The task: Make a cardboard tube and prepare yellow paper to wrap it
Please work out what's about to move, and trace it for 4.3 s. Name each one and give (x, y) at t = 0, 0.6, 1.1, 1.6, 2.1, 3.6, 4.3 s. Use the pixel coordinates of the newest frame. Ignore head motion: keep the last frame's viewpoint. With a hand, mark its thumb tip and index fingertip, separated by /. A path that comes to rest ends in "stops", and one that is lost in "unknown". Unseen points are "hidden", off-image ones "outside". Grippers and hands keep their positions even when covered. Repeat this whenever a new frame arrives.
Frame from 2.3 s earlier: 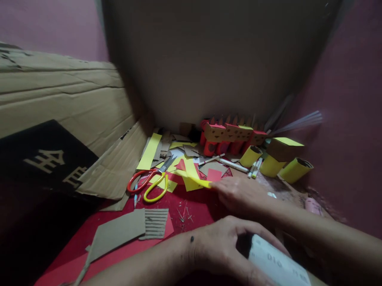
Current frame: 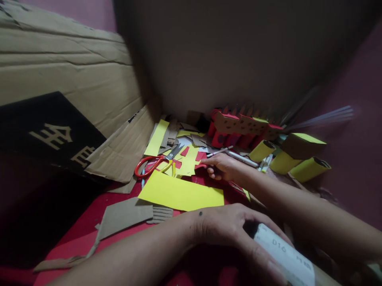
cardboard tube with white label: (288, 259) (297, 281) outside outside (222, 146) (200, 136) (198, 130)
wide yellow paper strip: (181, 194) (178, 194) (229, 168) (230, 172) (230, 182) stops
large red paper sheet: hidden hidden (211, 168) (211, 168) (211, 168) (205, 161) (202, 161)
left hand: outside/(293, 252) outside/(300, 274) outside/(305, 280) outside/(302, 263) (216, 147)/(224, 147) (194, 135)/(199, 135) (193, 133)/(197, 132)
right hand: (202, 161)/(207, 165) (201, 213)/(203, 193) (232, 178)/(234, 181) (239, 174)/(250, 185) (202, 161)/(201, 162) (204, 159)/(203, 161) (197, 152)/(196, 151)

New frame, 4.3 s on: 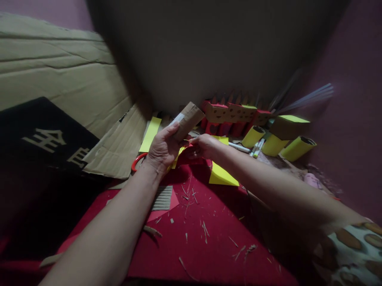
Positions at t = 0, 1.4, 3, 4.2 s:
cardboard tube with white label: (186, 122) (177, 133) (193, 138) (250, 172)
large red paper sheet: (190, 149) (198, 155) hidden (293, 138)
left hand: (181, 125)/(185, 124) (175, 133)/(175, 132) (194, 147)/(188, 137) (233, 198)/(234, 175)
right hand: (190, 145)/(188, 143) (200, 156)/(203, 149) unknown

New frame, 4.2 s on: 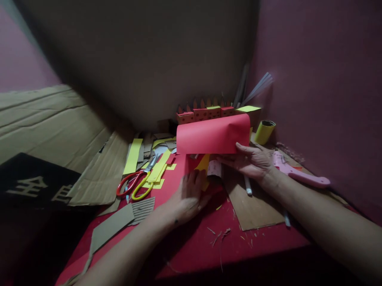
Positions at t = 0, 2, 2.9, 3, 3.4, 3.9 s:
cardboard tube with white label: (215, 168) (215, 168) (159, 156) stops
large red paper sheet: (213, 135) (214, 136) (222, 139) (222, 141) (220, 148) (221, 151)
flattened cardboard box with flap: (103, 172) (103, 172) (103, 172) (103, 172) (114, 170) hidden
left hand: (210, 193)/(208, 173) (177, 192)/(177, 187) (149, 163)/(148, 153) (148, 163)/(145, 152) (140, 182)/(130, 176) unknown
right hand: (234, 144)/(233, 139) (237, 143)/(234, 134) (244, 144)/(241, 132) (244, 145)/(241, 132) (243, 148)/(240, 135) (243, 148)/(240, 134)

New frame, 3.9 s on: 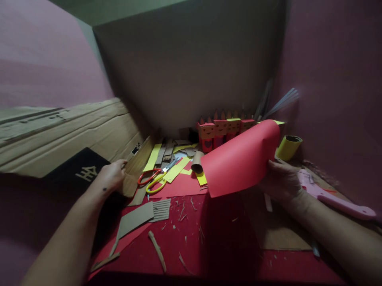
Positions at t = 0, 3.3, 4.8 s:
large red paper sheet: (241, 161) (187, 176) (191, 184)
right hand: (265, 161)/(262, 146) (226, 190)/(223, 187) (229, 192)/(219, 182)

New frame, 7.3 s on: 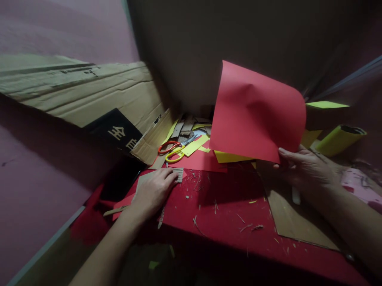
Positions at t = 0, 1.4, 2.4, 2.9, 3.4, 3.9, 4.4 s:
large red paper sheet: (258, 114) (255, 117) (260, 111) (261, 105) (264, 104) (263, 104) (229, 137)
red paper sheet: (202, 161) (202, 161) (202, 161) (210, 149) (205, 140) (207, 142) (189, 160)
red paper offcut: (124, 207) (151, 198) (123, 207) (123, 207) (123, 207) (123, 207) hidden
left hand: (177, 181)/(180, 176) (138, 212)/(138, 203) (186, 180)/(188, 177) (195, 157)/(196, 157) (194, 152)/(192, 152) (193, 143)/(192, 150) (207, 130)/(209, 130)
right hand: (277, 149)/(282, 138) (277, 151)/(284, 138) (282, 147)/(289, 133) (284, 146)/(287, 133) (283, 145)/(285, 134) (284, 145)/(288, 134) (260, 163)/(253, 152)

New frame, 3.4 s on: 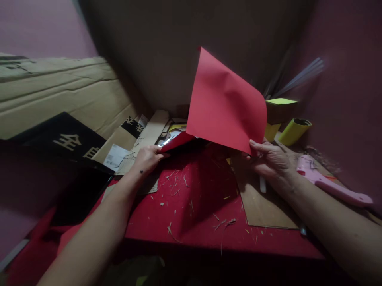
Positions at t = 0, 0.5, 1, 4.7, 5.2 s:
large red paper sheet: (226, 103) (225, 103) (198, 138) (164, 147) (164, 147)
red paper sheet: (179, 141) (180, 144) (198, 161) stops
left hand: (169, 155)/(167, 155) (166, 146)/(167, 154) (176, 132)/(180, 131) unknown
right hand: (248, 141)/(249, 130) (248, 141)/(251, 130) (229, 161)/(223, 150) (255, 160)/(251, 154) (251, 165)/(248, 164)

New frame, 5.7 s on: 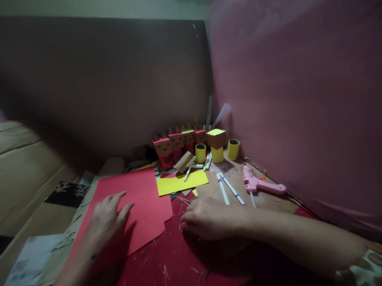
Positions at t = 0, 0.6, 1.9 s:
cardboard tube with white label: (184, 162) (188, 154) (215, 156)
right hand: (189, 227)/(190, 227) (191, 237)/(191, 234) (194, 237)/(189, 233)

